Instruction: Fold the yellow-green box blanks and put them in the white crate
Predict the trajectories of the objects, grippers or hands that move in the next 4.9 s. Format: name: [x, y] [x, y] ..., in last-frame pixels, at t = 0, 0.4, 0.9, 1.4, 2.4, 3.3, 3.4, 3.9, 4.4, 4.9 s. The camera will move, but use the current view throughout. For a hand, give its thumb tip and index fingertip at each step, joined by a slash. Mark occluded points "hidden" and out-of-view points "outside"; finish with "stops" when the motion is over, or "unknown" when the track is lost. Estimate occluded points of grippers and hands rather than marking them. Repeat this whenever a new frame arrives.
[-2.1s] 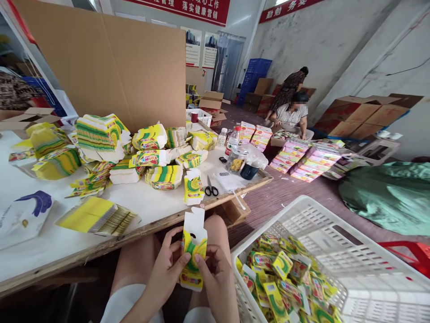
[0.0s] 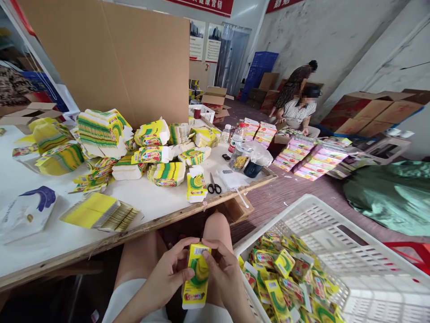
yellow-green box blank: [197, 275] [201, 271] [199, 269] [214, 266] hidden hidden hidden hidden hidden hidden
yellow-green box blank: [196, 186] [196, 186] [196, 186] [196, 186] [203, 191] [190, 249] [190, 248] [193, 244] [196, 246] [198, 272]
left hand: [198, 269]/[200, 239] [200, 266]/[202, 237] [201, 247]/[205, 241] [217, 249]/[221, 241] [192, 212]/[199, 205] [180, 250]/[199, 243] [183, 244]/[200, 239] [192, 234]/[199, 233] [191, 242]/[185, 220] [196, 261]/[195, 247]
right hand: [204, 250]/[201, 240] [209, 244]/[207, 240] [208, 248]/[206, 242] [223, 252]/[220, 246] [239, 245]/[226, 242] [200, 250]/[199, 247] [200, 249]/[198, 246] [201, 247]/[196, 248] [207, 244]/[207, 231] [209, 246]/[204, 249]

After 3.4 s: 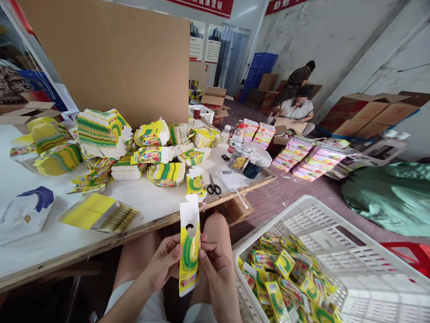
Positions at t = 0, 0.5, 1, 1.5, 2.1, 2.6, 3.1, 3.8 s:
yellow-green box blank: [189, 249] [193, 245] [196, 247] [198, 274] [198, 263] [196, 260] [194, 267] [216, 271]
left hand: [183, 246]/[199, 240] [192, 235]/[199, 234] [190, 243]/[185, 222] [196, 263]/[195, 248] [196, 254]/[193, 242] [193, 252]/[194, 234] [193, 255]/[194, 231] [215, 265]/[219, 245]
right hand: [200, 251]/[197, 247] [201, 248]/[196, 249] [206, 245]/[207, 232] [209, 247]/[203, 251] [208, 245]/[202, 237] [219, 237]/[211, 229] [200, 253]/[198, 234] [221, 250]/[220, 247]

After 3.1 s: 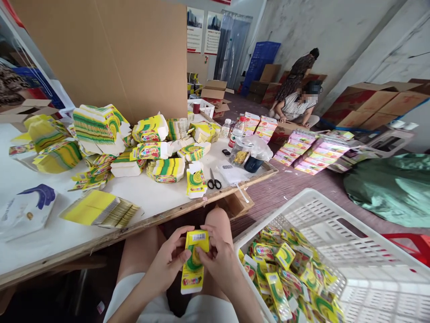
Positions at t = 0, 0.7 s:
yellow-green box blank: [194, 261] [216, 265]
left hand: [193, 249]/[194, 226] [215, 258]/[219, 239]
right hand: [200, 247]/[198, 228] [221, 244]/[220, 241]

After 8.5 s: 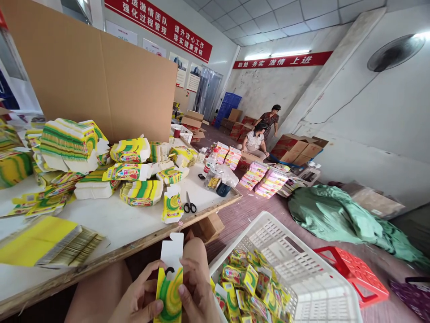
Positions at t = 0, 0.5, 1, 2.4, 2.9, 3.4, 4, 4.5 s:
yellow-green box blank: [170, 289] [172, 296] [172, 303] [174, 290] [174, 290] [175, 291] [177, 299] hidden
left hand: [161, 300]/[169, 267] [163, 308]/[172, 261] [168, 298]/[175, 267] [167, 302]/[176, 261] [119, 225]/[89, 199] [172, 281]/[178, 252] [180, 271]/[186, 256] [173, 218]/[176, 214]
right hand: [180, 286]/[177, 263] [184, 279]/[179, 264] unknown

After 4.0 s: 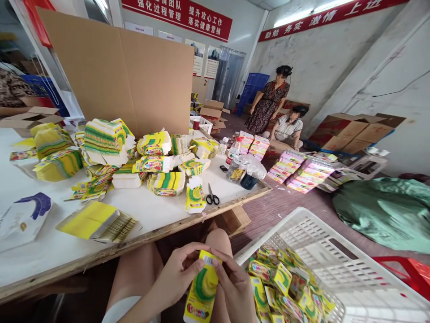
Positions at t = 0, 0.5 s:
left hand: [206, 261]/[211, 247] [196, 209]/[198, 206]
right hand: [214, 258]/[209, 250] [252, 266]/[247, 260]

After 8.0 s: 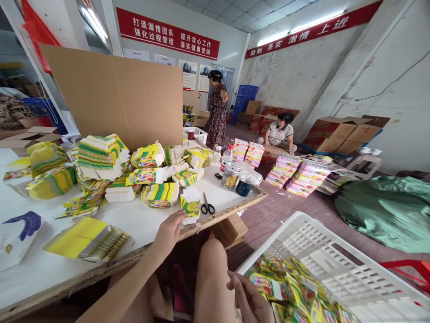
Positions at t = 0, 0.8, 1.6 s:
yellow-green box blank: [190, 205] [195, 271] [200, 274]
left hand: [183, 222]/[190, 219] [185, 264]/[203, 251] [191, 270]/[184, 243]

